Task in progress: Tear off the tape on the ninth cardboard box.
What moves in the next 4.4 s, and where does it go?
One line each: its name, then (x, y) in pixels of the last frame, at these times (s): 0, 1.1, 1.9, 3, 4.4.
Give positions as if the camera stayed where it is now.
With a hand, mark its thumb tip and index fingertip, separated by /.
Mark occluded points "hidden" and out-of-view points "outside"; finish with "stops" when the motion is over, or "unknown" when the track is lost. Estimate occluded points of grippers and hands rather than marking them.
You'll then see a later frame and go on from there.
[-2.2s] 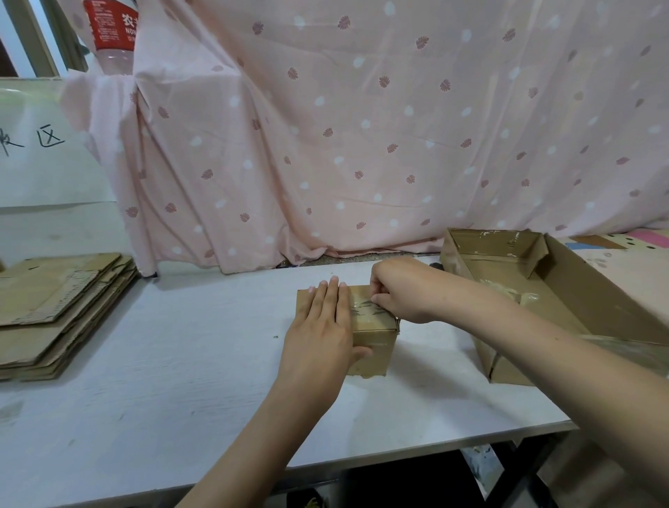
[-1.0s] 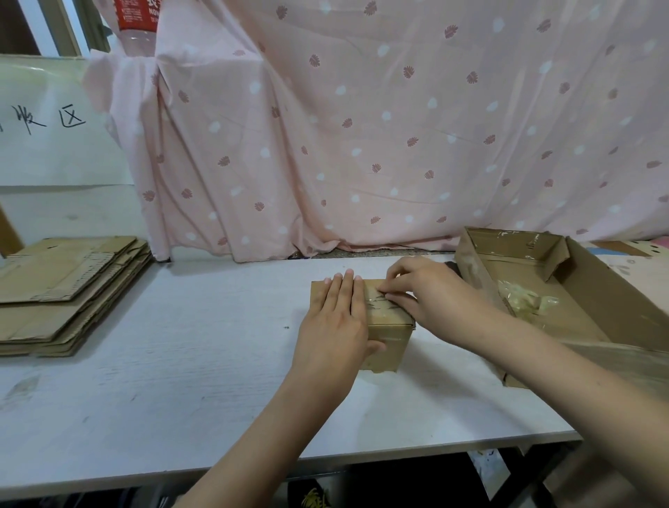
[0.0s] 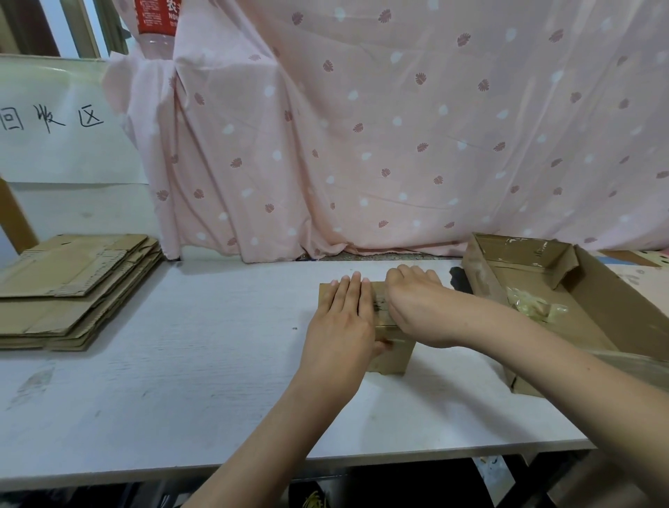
small brown cardboard box: (375, 328) (379, 328) (378, 326) (372, 326) (334, 323)
strip of clear packing tape: (383, 306) (395, 306) (393, 300) (387, 301) (427, 255)
left hand: (385, 347)/(355, 284) (394, 329)/(363, 265) (393, 328)/(359, 263) (386, 328)/(354, 264) (324, 348)/(303, 291)
right hand: (396, 295)/(397, 296) (394, 290)/(397, 293) (396, 288)/(401, 287) (392, 297)/(393, 292) (468, 228)/(442, 250)

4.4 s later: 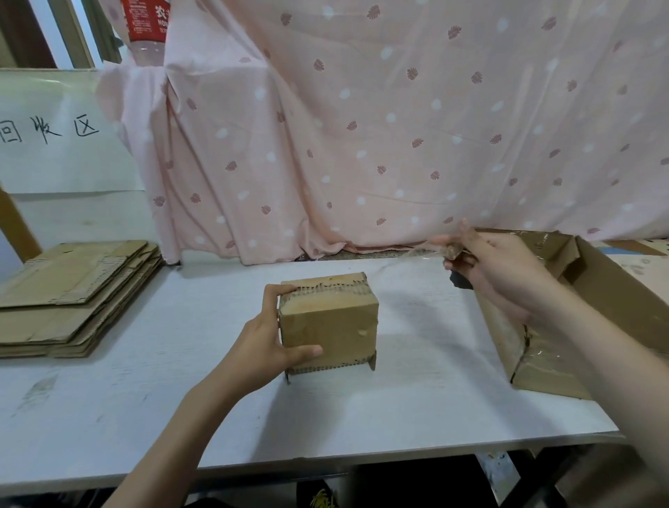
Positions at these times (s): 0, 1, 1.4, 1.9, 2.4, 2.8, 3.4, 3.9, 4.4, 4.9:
small brown cardboard box: (328, 324) (346, 316) (347, 320) (337, 337) stops
strip of clear packing tape: (420, 252) (381, 277) (384, 278) (387, 300) (379, 304) (389, 314) (397, 326) (384, 322) (373, 321) (393, 321)
left hand: (320, 348)/(297, 292) (372, 329)/(355, 267) (366, 330)/(357, 274) (351, 347)/(344, 297) (351, 349)/(346, 300) (353, 349)/(346, 300) (357, 351)/(342, 304) (353, 351)/(337, 307) (353, 352)/(341, 304) (350, 352)/(340, 302)
right hand: (459, 224)/(435, 247) (395, 269)/(380, 277) (388, 261)/(375, 262) (393, 293)/(394, 296) (373, 302)/(368, 287) (393, 324)/(391, 317) (402, 338)/(406, 330) (378, 324)/(388, 317) (378, 333)/(380, 326) (383, 326)/(394, 324)

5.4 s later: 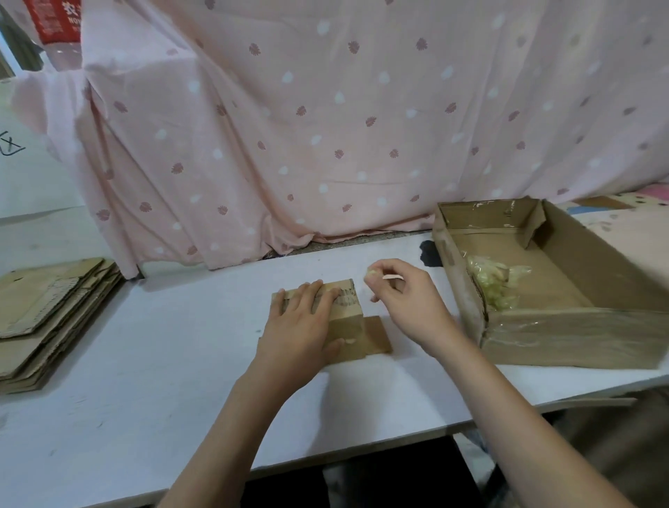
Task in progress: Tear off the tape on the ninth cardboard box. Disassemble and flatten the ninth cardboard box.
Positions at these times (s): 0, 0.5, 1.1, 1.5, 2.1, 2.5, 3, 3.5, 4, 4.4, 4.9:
small brown cardboard box: (334, 325) (369, 314) (369, 312) (361, 309) (326, 341) (316, 295) (316, 293) (316, 303) (317, 280) (317, 281) (323, 285)
strip of clear packing tape: (380, 275) (501, 253) (487, 274) hidden hidden hidden hidden hidden hidden hidden hidden
left hand: (345, 336)/(332, 286) (380, 333)/(365, 288) (379, 326)/(366, 280) (369, 300)/(358, 270) (323, 280)/(317, 284) (269, 272)/(256, 229) (299, 296)/(286, 293) (261, 267)/(285, 284) (260, 301)/(277, 269) (262, 269)/(279, 270) (298, 279)/(279, 260)
right hand: (367, 277)/(365, 277) (495, 257)/(508, 236) (478, 271)/(494, 250) (483, 237)/(512, 249) (328, 280)/(331, 307) (344, 256)/(334, 272) (312, 291)/(370, 254) (361, 280)/(346, 277) (369, 282)/(355, 249) (354, 239)/(344, 257) (343, 275)/(349, 271)

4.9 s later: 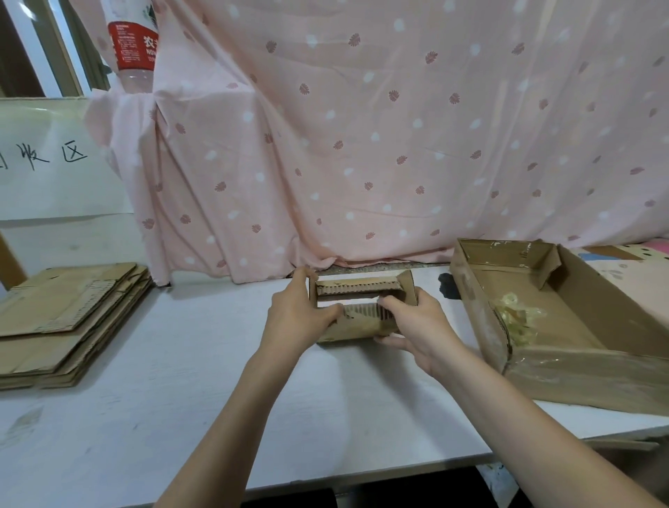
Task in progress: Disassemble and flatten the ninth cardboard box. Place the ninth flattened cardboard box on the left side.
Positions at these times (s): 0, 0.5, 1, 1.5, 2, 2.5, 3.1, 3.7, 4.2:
small brown cardboard box: (361, 308) (364, 328) (365, 362) (350, 355) (345, 352) (344, 350) (305, 319) (35, 292) (59, 298)
left hand: (339, 301)/(321, 281) (311, 295)/(337, 312) (352, 351)/(341, 342) (339, 354)/(335, 343) (343, 352)/(334, 326) (344, 350)/(336, 331) (273, 336)/(266, 316) outside (26, 295)/(12, 282)
right hand: (380, 300)/(384, 297) (417, 284)/(400, 311) (383, 342)/(404, 336) (363, 352)/(379, 340) (351, 344)/(357, 321) (352, 348)/(355, 322) (334, 314)/(336, 296) (75, 288)/(104, 270) (98, 286)/(116, 263)

